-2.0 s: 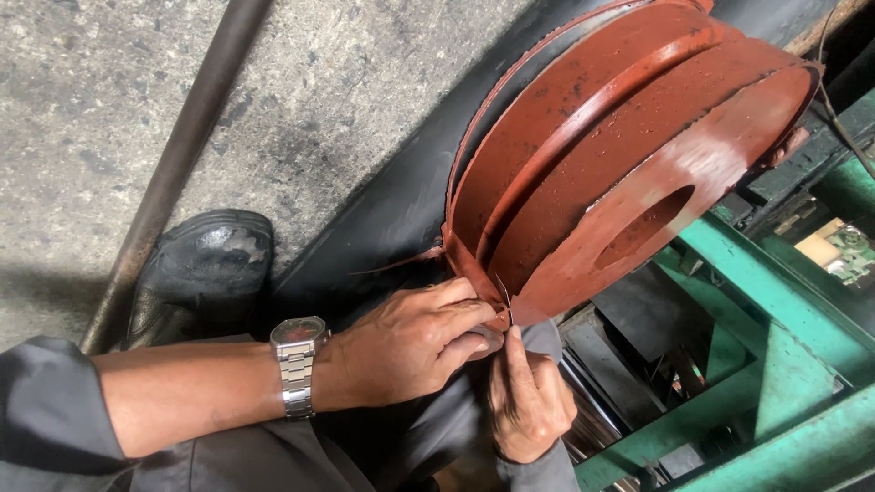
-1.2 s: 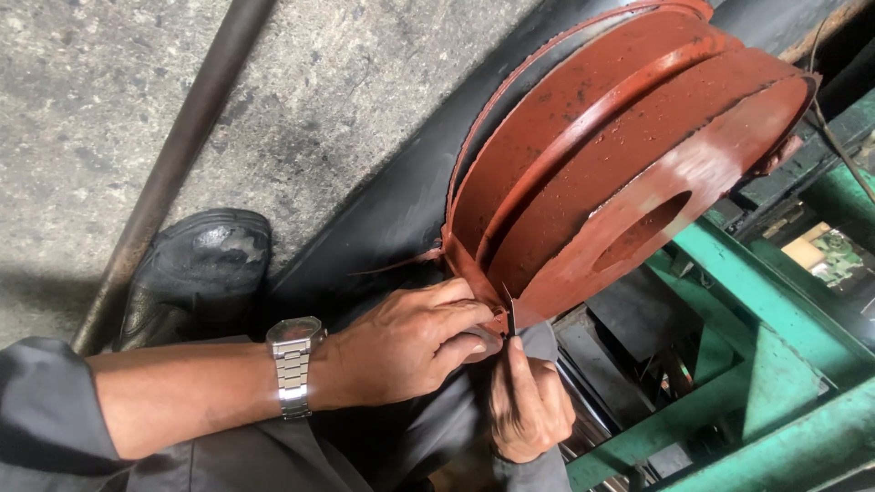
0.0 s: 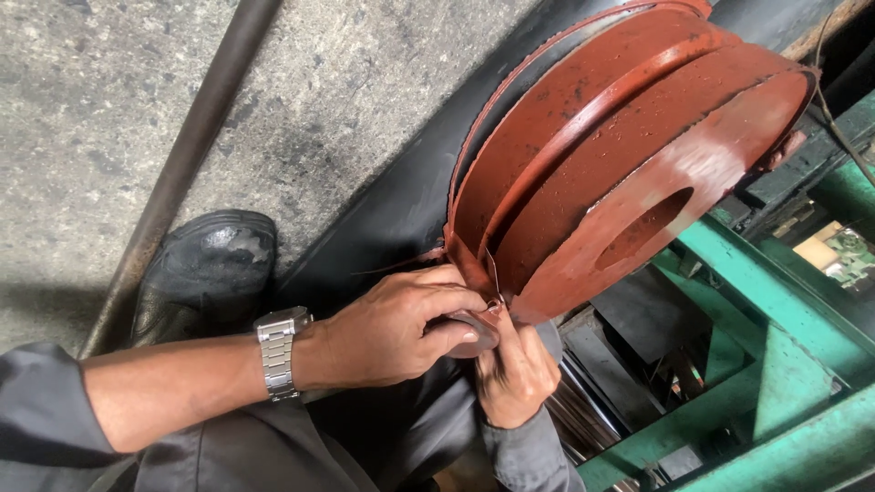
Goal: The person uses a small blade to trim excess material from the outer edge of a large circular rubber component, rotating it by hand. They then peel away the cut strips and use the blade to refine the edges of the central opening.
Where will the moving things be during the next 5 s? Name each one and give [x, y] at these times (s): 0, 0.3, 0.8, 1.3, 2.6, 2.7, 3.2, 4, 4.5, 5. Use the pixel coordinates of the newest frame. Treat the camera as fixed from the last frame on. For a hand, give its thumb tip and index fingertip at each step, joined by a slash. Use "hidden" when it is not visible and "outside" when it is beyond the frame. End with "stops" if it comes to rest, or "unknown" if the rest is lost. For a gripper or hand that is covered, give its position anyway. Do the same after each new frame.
small steel cutter blade: [492, 275] [503, 283] [624, 301] [656, 242] [634, 213] [633, 216] [638, 221] [644, 226] [496, 271] [495, 268]
rounded red rubber scrap tab: [469, 332] [473, 336] [475, 328] [455, 320] [462, 309] [462, 309] [452, 306] [428, 297] [450, 294] [453, 296]
left hand: [470, 332]/[489, 313] [462, 333]/[489, 314] [462, 335]/[480, 308] [445, 309]/[458, 290] [443, 359]/[456, 250] [451, 379]/[460, 248] [435, 343]/[467, 314] [433, 322]/[463, 292] [435, 325]/[467, 300] [436, 326]/[465, 307]
right hand: [484, 325]/[500, 301] [493, 332]/[507, 314] [599, 332]/[627, 317] [627, 270]/[661, 265] [613, 247]/[646, 236] [611, 248]/[643, 238] [614, 254]/[647, 244] [614, 264]/[644, 252] [503, 316]/[510, 301] [506, 321]/[508, 292]

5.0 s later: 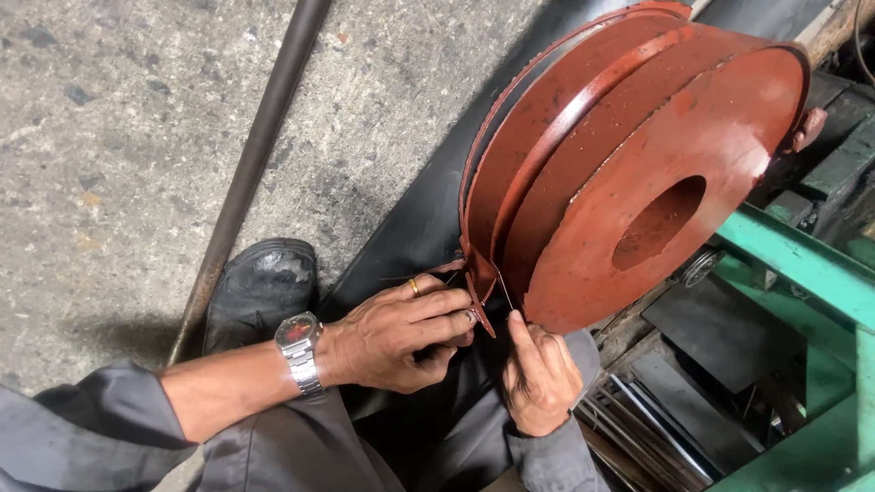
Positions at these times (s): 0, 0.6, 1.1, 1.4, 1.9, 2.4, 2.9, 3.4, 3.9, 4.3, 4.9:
small steel cutter blade: [503, 288] [502, 279] [500, 268] [508, 276] [561, 343] [661, 385] [779, 347] [754, 302] [750, 278] [663, 332] [543, 365]
rounded red rubber scrap tab: [472, 318] [476, 326] [462, 322] [464, 321] [454, 297] [460, 337] [460, 337] [460, 337] [460, 337] [461, 286] [475, 310]
left hand: [447, 349]/[470, 328] [451, 355]/[469, 332] [451, 350]/[468, 321] [452, 348]/[470, 315] [455, 343]/[464, 296] [426, 377]/[432, 329] [460, 381]/[456, 327] [623, 343]/[586, 272] [589, 312]/[554, 217] [478, 328]/[478, 278] [489, 344]/[475, 333]
right hand: [521, 339]/[516, 310] [515, 335]/[511, 302] [505, 323]/[508, 287] [510, 329]/[513, 296] [556, 372]/[582, 365] [642, 415]/[669, 396] [749, 361]/[767, 353] [731, 319]/[741, 307] [726, 295]/[733, 279] [646, 363]/[658, 341] [544, 391]/[551, 381]

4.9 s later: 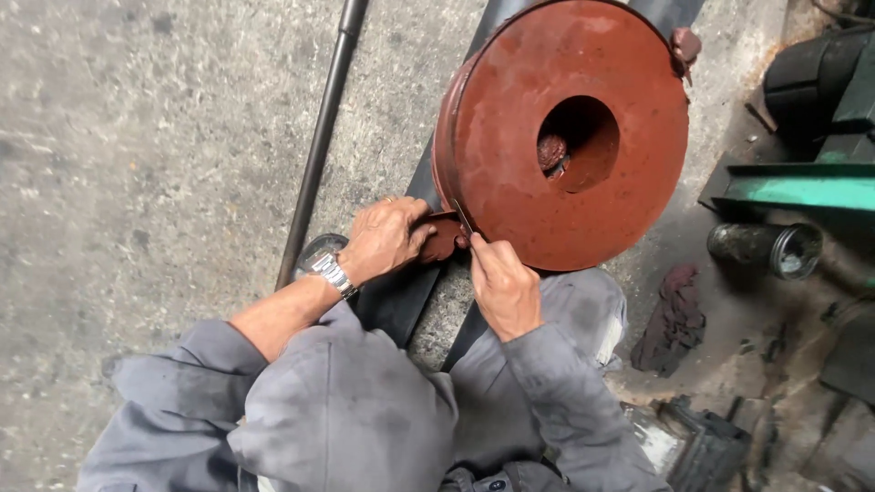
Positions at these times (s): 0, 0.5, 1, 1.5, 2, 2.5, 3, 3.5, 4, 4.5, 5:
small steel cutter blade: [463, 219] [439, 198] [456, 208] [445, 195] [442, 183] [451, 207] [443, 193] [445, 196] [443, 193] [440, 179] [447, 176]
rounded red rubber scrap tab: [437, 238] [432, 235] [436, 231] [437, 218] [430, 214] [425, 213] [414, 212] [415, 206] [407, 208] stops
left hand: [432, 230]/[419, 221] [419, 229]/[420, 219] [416, 229]/[421, 216] [407, 230]/[425, 215] [405, 229]/[421, 213] [404, 223]/[418, 209] [400, 222]/[416, 209] [399, 221]/[414, 209] [400, 220]/[413, 208] [403, 213]/[408, 203] [409, 205]/[411, 195]
right hand: [475, 253]/[474, 234] [460, 237]/[452, 210] [468, 236]/[461, 214] [460, 225]/[454, 207] [456, 222]/[452, 201] [457, 224]/[457, 211] [446, 217]/[449, 205] [449, 224]/[452, 212] [448, 217]/[450, 206] [446, 207]/[447, 194] [453, 202]/[454, 190]

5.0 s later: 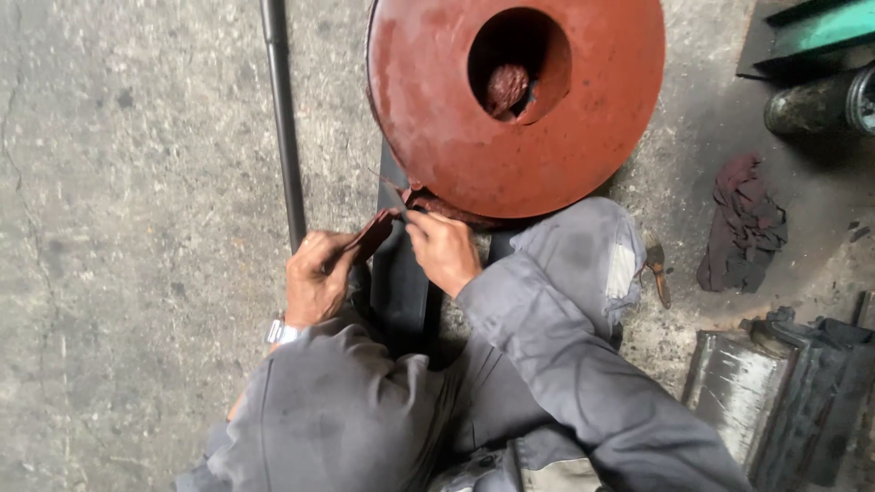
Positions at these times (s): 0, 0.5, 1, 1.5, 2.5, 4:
small steel cutter blade: [398, 204] [398, 198] [379, 209] hidden hidden [738, 151]
large red rubber wheel: [515, 68] [515, 68] [515, 68] [515, 68] [515, 68] [556, 114]
rounded red rubber scrap tab: [370, 238] [368, 243] [334, 250] [27, 462] hidden hidden
left hand: [354, 249]/[353, 239] [347, 250]/[347, 239] [317, 260]/[316, 250] [116, 353]/[85, 345] outside/[424, 386] outside
right hand: [411, 227]/[410, 215] [411, 221]/[409, 209] [394, 231]/[391, 217] [371, 306]/[372, 280] [707, 423]/[746, 388] [725, 175]/[706, 170]

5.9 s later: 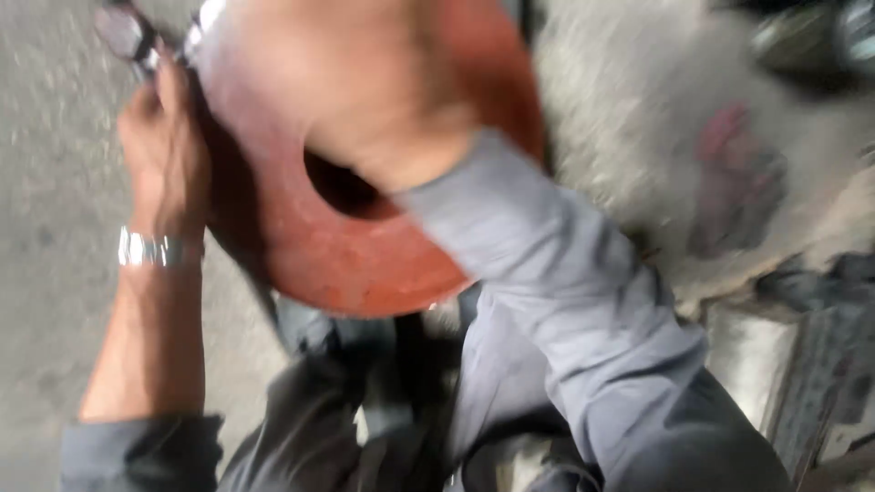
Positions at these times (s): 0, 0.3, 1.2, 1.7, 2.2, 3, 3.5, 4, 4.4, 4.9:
small steel cutter blade: hidden [829, 60] [579, 138] [551, 158] [546, 147] [532, 149] [528, 150] [521, 156] [532, 157] [546, 159]
large red rubber wheel: [366, 153] [377, 108] outside stops
left hand: [165, 65]/[192, 95] [228, 162]/[224, 158] [567, 167]/[551, 144] [548, 173]/[550, 146] [555, 155]/[550, 141] [547, 166]/[547, 136] [543, 173]/[546, 141] [545, 167]/[550, 134] [559, 152]/[567, 121] [517, 183]/[515, 155]

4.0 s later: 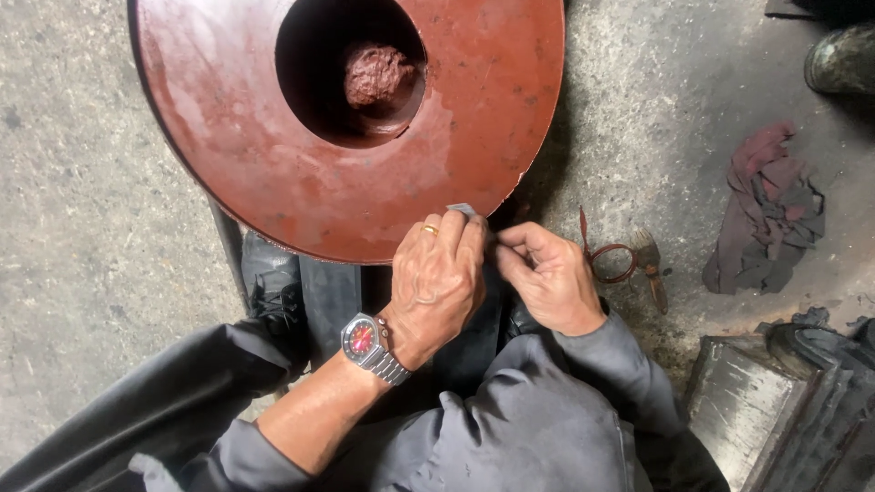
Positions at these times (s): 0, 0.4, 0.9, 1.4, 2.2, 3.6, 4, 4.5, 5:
small steel cutter blade: [465, 212] [474, 218] [487, 226] [468, 223] [489, 236] [522, 232] [495, 253] [498, 245] [481, 256]
left hand: [470, 253]/[479, 220] [478, 253]/[488, 226] [427, 277]/[429, 247] [468, 265]/[475, 234] [482, 264]/[487, 229] [291, 232]/[286, 209] [394, 320]/[413, 293] [403, 320]/[420, 284] [443, 267]/[448, 241]
right hand: [501, 252]/[497, 244] [498, 250]/[494, 237] [505, 248]/[505, 240] [501, 263]/[500, 240] [514, 265]/[509, 250] [531, 254]/[529, 245] [504, 273]/[506, 255] [500, 278]/[496, 268] [488, 272]/[487, 269]

